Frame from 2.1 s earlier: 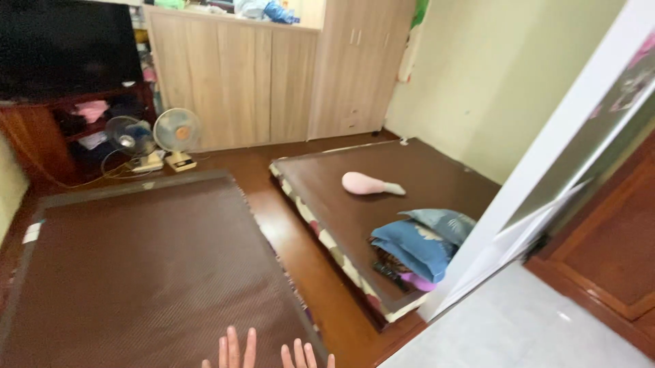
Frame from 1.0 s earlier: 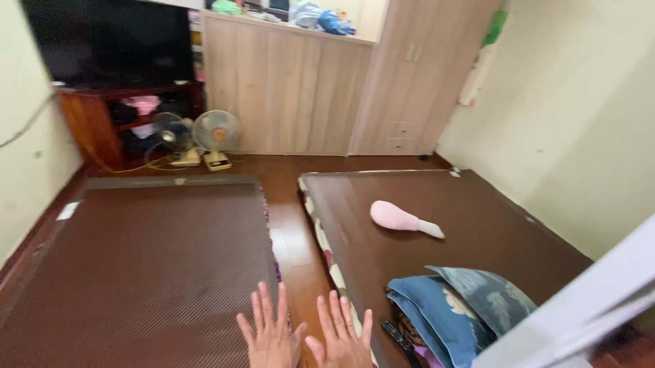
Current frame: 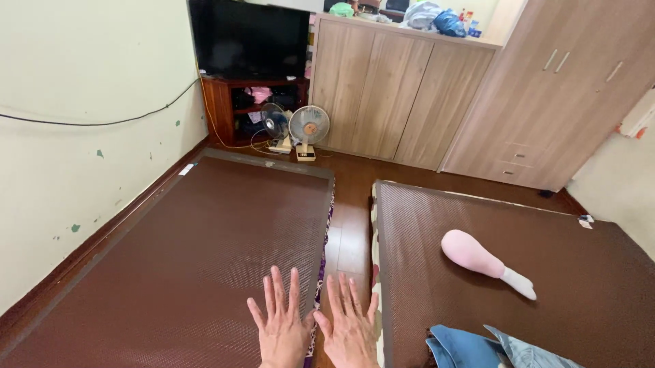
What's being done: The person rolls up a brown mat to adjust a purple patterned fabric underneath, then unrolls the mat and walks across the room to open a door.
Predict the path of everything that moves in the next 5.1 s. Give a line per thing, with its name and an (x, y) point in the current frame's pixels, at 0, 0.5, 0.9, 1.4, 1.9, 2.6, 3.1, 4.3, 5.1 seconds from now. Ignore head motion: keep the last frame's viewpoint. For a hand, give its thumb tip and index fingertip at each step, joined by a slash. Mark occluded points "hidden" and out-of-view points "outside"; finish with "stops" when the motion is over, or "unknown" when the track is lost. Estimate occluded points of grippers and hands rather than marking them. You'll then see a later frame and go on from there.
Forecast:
left hand: (315, 315)/(292, 273) (294, 291)/(273, 252) (324, 250)/(304, 218) (355, 202)/(337, 179) (346, 157)/(334, 134) (345, 123)/(331, 106) (356, 107)/(343, 89) (327, 84)/(315, 70) (317, 92)/(304, 86)
right hand: (318, 313)/(334, 279) (300, 283)/(316, 252) (327, 245)/(342, 221) (356, 199)/(369, 178) (345, 165)/(354, 147) (351, 120)/(358, 106) (364, 101)/(367, 89) (333, 78)/(333, 69) (310, 84)/(305, 78)

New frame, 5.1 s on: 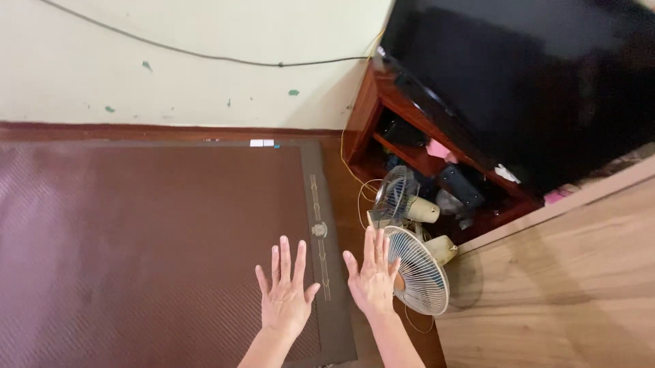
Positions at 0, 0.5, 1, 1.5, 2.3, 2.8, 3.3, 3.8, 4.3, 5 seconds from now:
purple patterned mattress: outside outside outside outside outside (252, 333) (196, 206) (173, 229) (156, 226) (155, 192)
left hand: (317, 285)/(300, 242) (313, 269)/(295, 231) (345, 273)/(321, 251) (340, 287)/(320, 269) (336, 272)/(322, 251) (318, 262)/(305, 242) (202, 241)/(174, 228) (175, 247)/(148, 233) (165, 252)/(131, 239) (152, 266)/(120, 248)
right hand: (346, 252)/(372, 226) (339, 232)/(362, 211) (339, 251)/(352, 228) (332, 264)/(346, 249) (327, 251)/(325, 253) (308, 242)/(314, 241) (196, 222)/(208, 210) (153, 202)/(163, 198) (136, 201)/(144, 202) (167, 165)/(145, 149)

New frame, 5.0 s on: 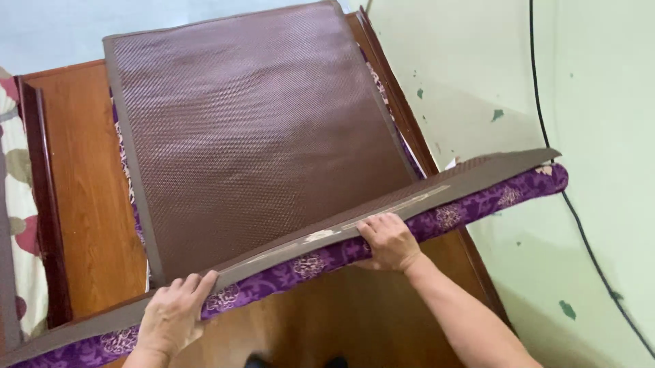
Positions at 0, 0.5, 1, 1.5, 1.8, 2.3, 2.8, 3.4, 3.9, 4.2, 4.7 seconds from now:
purple patterned mattress: (302, 269) (278, 289) (359, 252) (313, 274) (312, 280) (310, 281) (306, 278) (331, 263) (328, 255) (328, 248) (326, 247)
left hand: (199, 318)/(213, 268) (354, 273)/(348, 230) (353, 250)/(346, 224) (445, 190)/(432, 195) (427, 185)/(420, 195) (427, 183)/(422, 191) (434, 180)/(428, 187) (475, 176)/(466, 157) (487, 169)/(497, 155) (486, 163)/(491, 144) (483, 149)/(486, 145)
right hand: (348, 263)/(361, 224) (354, 255)/(359, 233) (458, 214)/(449, 189) (457, 215)/(464, 175) (459, 218)/(470, 174) (446, 186)/(458, 170) (480, 164)/(481, 169) (499, 152)/(510, 158) (533, 139)/(527, 148) (517, 135)/(519, 149) (538, 132)/(547, 152)

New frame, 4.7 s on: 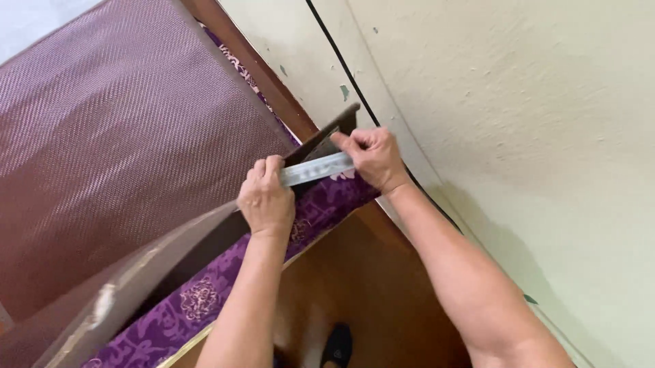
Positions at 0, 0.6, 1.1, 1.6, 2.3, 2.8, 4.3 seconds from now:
purple patterned mattress: (194, 302) (198, 303) (189, 305) (171, 322) (260, 286) (255, 265) (348, 231)
left hand: (278, 174)/(282, 166) (301, 167)/(294, 172) (285, 183)/(286, 178) (289, 199)/(287, 195) (313, 222)/(314, 182) (372, 205)/(346, 166) (423, 200)/(413, 163)
right hand: (334, 137)/(359, 162) (376, 222)/(375, 232) (291, 171)/(297, 168) (328, 189)/(336, 175) (312, 216)/(318, 208) (387, 210)/(383, 211) (412, 217)/(409, 214)

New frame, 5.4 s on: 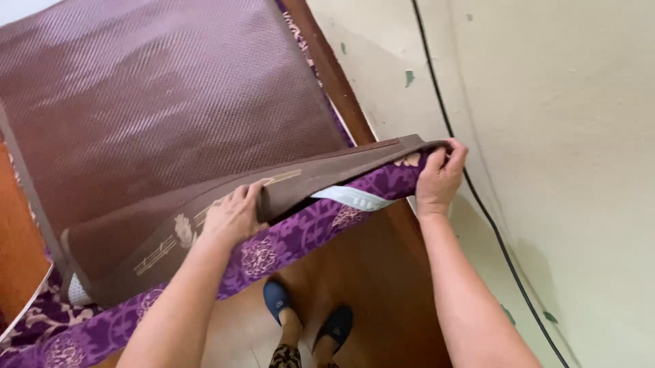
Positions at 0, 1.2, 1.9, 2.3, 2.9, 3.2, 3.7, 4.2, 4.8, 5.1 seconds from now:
purple patterned mattress: (251, 261) (133, 298) (25, 342) outside outside outside outside outside outside outside
left hand: (269, 228)/(257, 185) (81, 258)/(82, 245) (84, 263)/(72, 266) (49, 281)/(40, 268) outside outside outside outside outside outside
right hand: (440, 149)/(445, 141) (233, 221)/(239, 217) (107, 252)/(95, 245) (116, 249)/(104, 246) (89, 252)/(88, 248) outside outside outside outside outside

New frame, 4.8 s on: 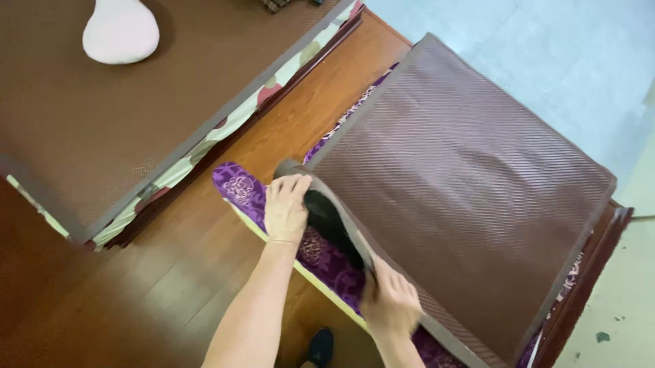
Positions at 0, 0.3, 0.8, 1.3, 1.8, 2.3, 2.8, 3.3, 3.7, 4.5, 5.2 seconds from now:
purple patterned mattress: (333, 264) (307, 254) (280, 244) (303, 255) (337, 287) (336, 278) (308, 250) (292, 259) (311, 250) (312, 245) (301, 242)
left hand: (300, 195)/(308, 180) (303, 197)/(311, 182) (237, 158)/(231, 147) (279, 213)/(285, 192) (346, 261)/(342, 238) (338, 235)/(333, 229) (262, 179)/(269, 162) (206, 168)/(211, 158) (215, 199)/(209, 184) (250, 172)/(247, 180) (248, 183)/(253, 183)
right hand: (370, 270)/(378, 255) (329, 211)/(339, 197) (321, 216)/(325, 213) (339, 202)/(348, 199) (347, 189)/(354, 189) (354, 184)/(362, 186) (334, 193)/(344, 198) (319, 204)/(328, 205) (324, 193)/(330, 191) (311, 199)/(318, 194) (270, 182)/(276, 178)

